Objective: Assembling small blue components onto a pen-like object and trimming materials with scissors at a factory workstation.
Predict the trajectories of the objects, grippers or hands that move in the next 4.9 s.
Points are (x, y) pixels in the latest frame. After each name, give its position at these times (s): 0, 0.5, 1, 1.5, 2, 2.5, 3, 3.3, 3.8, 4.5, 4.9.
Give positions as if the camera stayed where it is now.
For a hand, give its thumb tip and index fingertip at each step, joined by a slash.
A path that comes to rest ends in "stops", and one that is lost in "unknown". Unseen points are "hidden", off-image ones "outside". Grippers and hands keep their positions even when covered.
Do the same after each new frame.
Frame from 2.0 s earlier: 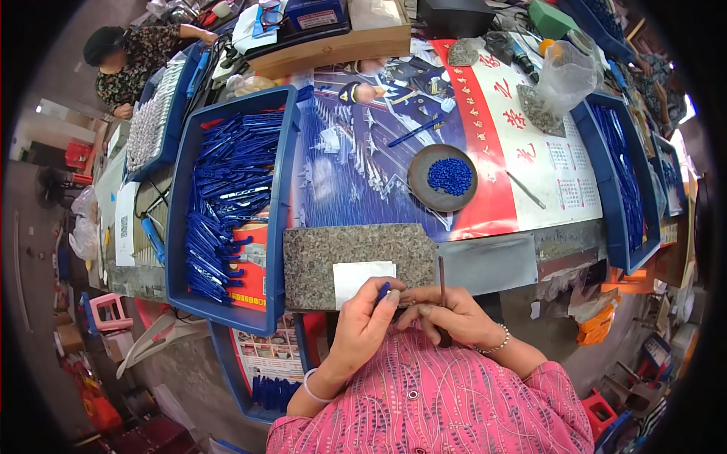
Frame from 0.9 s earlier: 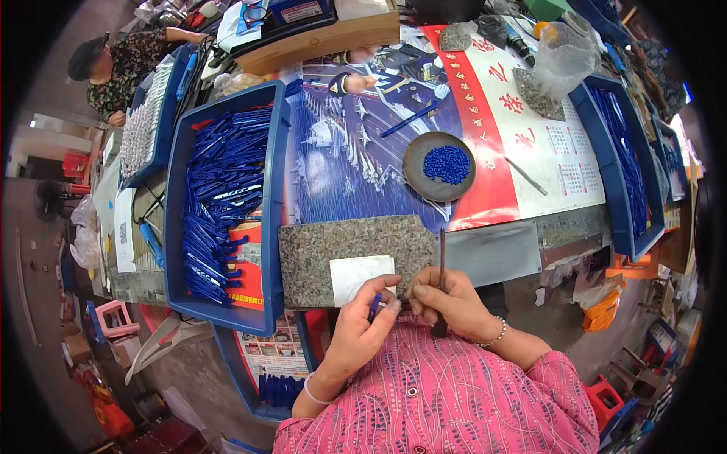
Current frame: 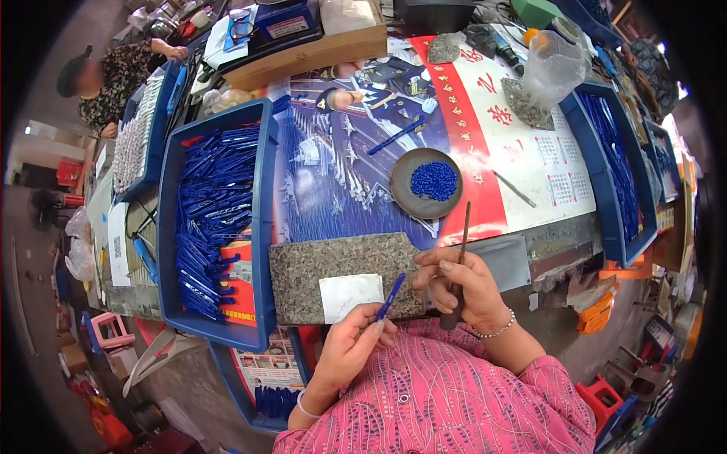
blue pen-like plastic piece: (390, 299) (373, 292) (356, 302) (338, 299) (338, 302) (341, 302) (340, 306) (343, 304) (359, 300) (363, 304) (371, 298)
slim metal tool with dark handle: (460, 264) (447, 260) (471, 220) (431, 187) (424, 185) (430, 186) (413, 185) (457, 181) (451, 230) (447, 252) (431, 277)
tiny blue plastic component: hidden hidden hidden hidden hidden hidden hidden hidden (420, 252) (414, 275) (402, 300)
left hand: (379, 325)/(387, 310) (367, 323)/(375, 303) (355, 323)/(363, 309) (343, 327)/(347, 306) (341, 333)/(346, 312) (343, 333)/(350, 321) (344, 335)/(348, 325) (347, 333)/(352, 323) (362, 332)/(368, 320) (364, 336)/(370, 325) (373, 333)/(380, 312)
right hand: (447, 265)/(421, 260) (428, 264)/(406, 257) (445, 225)/(438, 217) (435, 198)/(434, 191) (434, 195)/(436, 188) (438, 197)/(435, 190) (427, 194)/(426, 184) (433, 205)/(433, 200) (426, 250)/(425, 244) (421, 274)/(417, 267) (410, 300)/(407, 293)

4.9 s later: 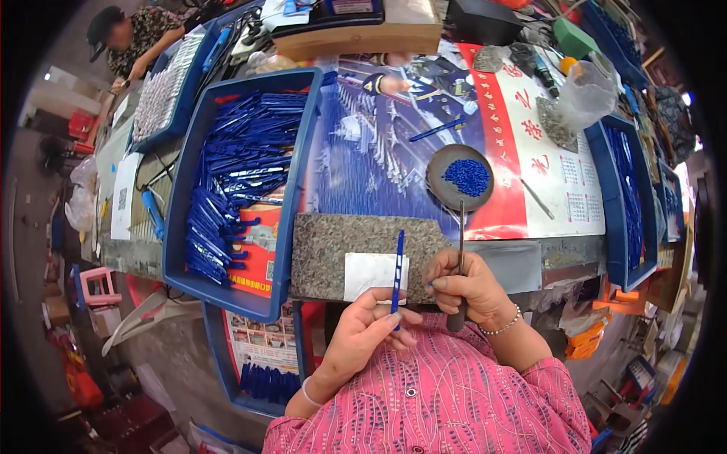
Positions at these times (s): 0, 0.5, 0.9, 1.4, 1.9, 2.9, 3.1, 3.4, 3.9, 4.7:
blue pen-like plastic piece: (396, 279) (404, 275) (406, 270) (409, 271) (409, 275) (411, 279) (410, 278) (412, 283) (413, 288) (405, 284)
slim metal tool with dark handle: (460, 264) (448, 273) (450, 281) (436, 291) (420, 310) (424, 311) (428, 302) (425, 289) (440, 275) (438, 264)
tiny blue plastic component: (429, 284) (418, 295) (413, 294) hidden hidden hidden hidden hidden hidden hidden
left hand: (394, 315)/(402, 295) (398, 315)/(405, 295) (399, 310)/(406, 292) (401, 313)/(403, 291) (396, 317)/(393, 294) (399, 322)/(394, 297) (400, 323)/(395, 297) (398, 324)/(395, 300) (399, 326)/(400, 306) (390, 320)/(402, 318)
right hand: (437, 284)/(435, 277) (424, 292)/(421, 287) (419, 297)/(420, 285) (411, 305)/(414, 287) (410, 313)/(412, 301) (410, 315)/(412, 307) (410, 312)/(413, 307) (408, 312)/(412, 312) (412, 284)/(411, 276) (411, 273)/(409, 274)

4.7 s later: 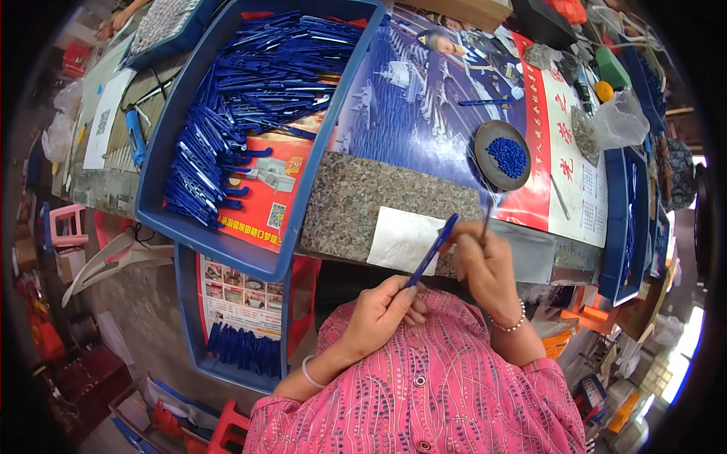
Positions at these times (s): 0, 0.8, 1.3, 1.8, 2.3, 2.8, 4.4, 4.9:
blue pen-like plastic piece: (431, 253) (408, 242) (415, 242) (430, 264) (430, 276) (441, 264) (451, 294) (431, 286)
slim metal tool with dark handle: (483, 236) (522, 350) (476, 271) (465, 258) (460, 259) (475, 253) (497, 280) (475, 260)
left hand: (411, 291)/(420, 290) (401, 278)/(412, 282) (406, 281)/(418, 285) (405, 306)/(419, 316) (413, 293)/(427, 302) (423, 295)/(424, 296) (406, 313)/(411, 318) (397, 304)/(412, 307)
right hand: (455, 242)/(446, 242) (464, 323)/(456, 301) (461, 259)/(439, 254) (449, 257)/(432, 236) (433, 267)/(427, 268) (444, 252)/(446, 246) (471, 285)/(468, 276) (447, 267)/(445, 263)

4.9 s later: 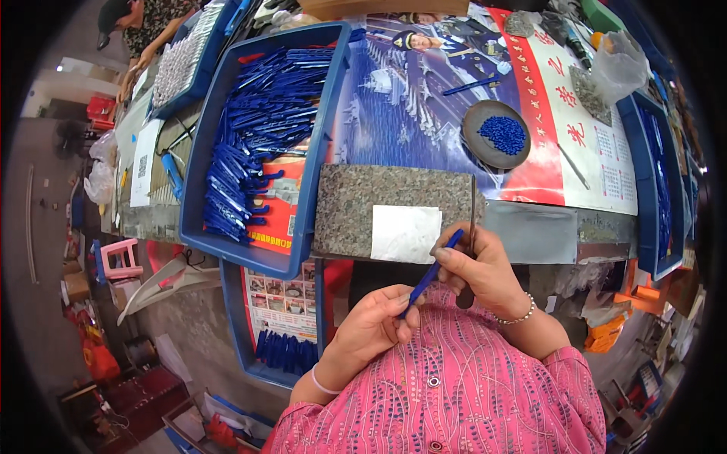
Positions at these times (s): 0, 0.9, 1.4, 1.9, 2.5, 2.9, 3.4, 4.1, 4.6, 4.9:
blue pen-like plastic piece: (431, 274) (505, 225) (531, 225) (510, 246) (275, 361) hidden hidden hidden hidden hidden
blue pen-like plastic piece: (470, 85) (470, 85) (470, 85) (470, 85) (470, 85) (470, 85) (470, 85) (473, 156) (468, 232) (428, 225)
slim metal tool with dark handle: (470, 243) (546, 202) (567, 208) (549, 228) (459, 266) (426, 300) (451, 292) (545, 232) (545, 213) (503, 241)
left hand: (401, 294)/(418, 296) (469, 249)/(485, 262) (502, 264)/(503, 245) (483, 285)/(486, 266) (276, 358)/(273, 358) (280, 360)/(277, 355) (383, 244)/(390, 226) (454, 102)/(456, 88) (437, 245)/(436, 218) (445, 232)/(459, 224)
right hand: (439, 252)/(441, 249) (520, 205)/(515, 204) (549, 209)/(543, 202) (528, 232)/(523, 229) (435, 278)/(428, 271) (423, 308)/(416, 299) (435, 311)/(426, 294) (517, 242)/(514, 230) (515, 220)/(516, 219) (470, 247)/(474, 240)

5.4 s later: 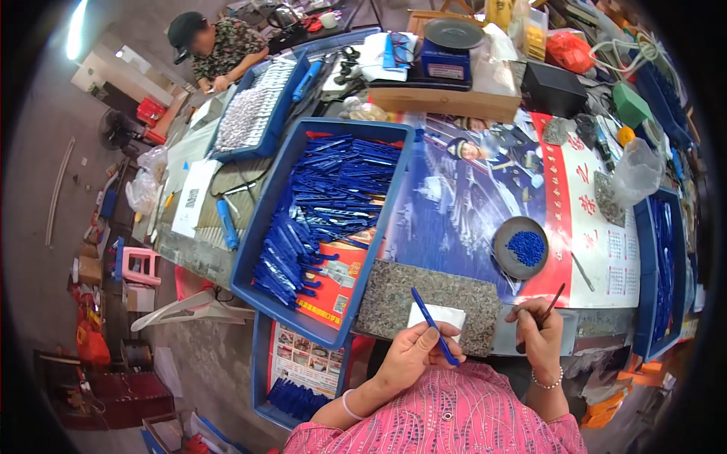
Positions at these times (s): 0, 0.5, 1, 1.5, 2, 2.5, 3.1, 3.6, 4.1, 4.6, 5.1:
blue pen-like plastic piece: (434, 327) (436, 330) (432, 333) (439, 330) (447, 332) (455, 336) (457, 333) (462, 328) (463, 320) stops
slim metal tool with dark handle: (541, 320) (546, 260) (507, 249) (547, 271) (514, 307) (515, 320) (509, 321) (505, 321) (502, 328) (481, 353) (482, 345)
tiny blue plastic component: hidden hidden hidden hidden (497, 326) (499, 332) (489, 333) (491, 332) (468, 339) hidden hidden
left hand: (429, 329)/(450, 332) (435, 336)/(453, 331) (427, 346)/(444, 345) (436, 341)/(456, 336) (440, 343)/(452, 344) (448, 353)/(456, 348) (450, 352)/(459, 344) (448, 355)/(461, 348) (450, 351)/(461, 341) (451, 354)/(456, 333) (452, 353)/(462, 336)
right hand: (521, 312)/(516, 313) (537, 271)/(538, 263) (518, 260)/(521, 255) (522, 283)/(527, 277) (504, 324)/(498, 319) (506, 329)/(503, 325) (499, 331)/(492, 318) (498, 332)/(492, 316) (474, 343)/(476, 326) (464, 351)/(468, 332) (466, 348)/(474, 341)

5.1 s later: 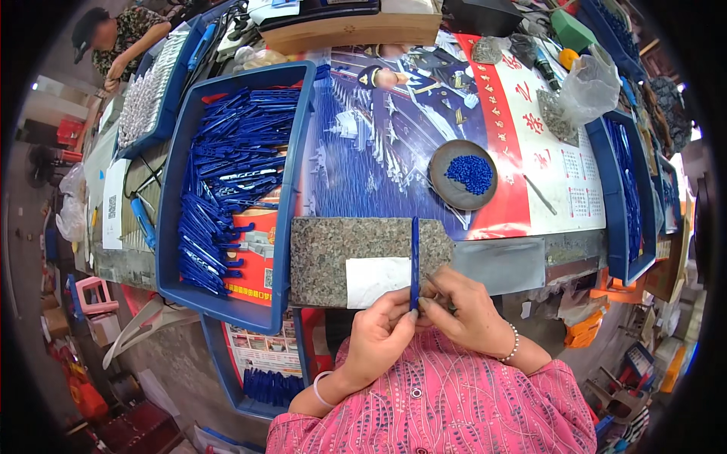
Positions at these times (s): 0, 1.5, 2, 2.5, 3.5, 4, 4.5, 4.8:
blue pen-like plastic piece: (415, 267) (365, 250) (364, 252) (372, 255) (398, 256) (407, 256) (415, 258) (418, 261)
slim metal tool with dark handle: (445, 297) (345, 116) (386, 161) (447, 235) (458, 269) (446, 281) (443, 292) (439, 303)
left hand: (412, 312)/(420, 289) (372, 287)/(377, 269) (373, 287)/(377, 269) (380, 295)/(384, 275) (403, 298)/(410, 276) (405, 303)/(410, 278) (409, 304)/(406, 277) (412, 305)/(407, 277)
right hand: (427, 304)/(434, 294) (347, 141)/(353, 137) (358, 161)/(364, 162) (414, 267)/(413, 255) (426, 289)/(420, 283) (426, 296)/(419, 286) (422, 296)/(430, 281) (420, 300)/(430, 280)

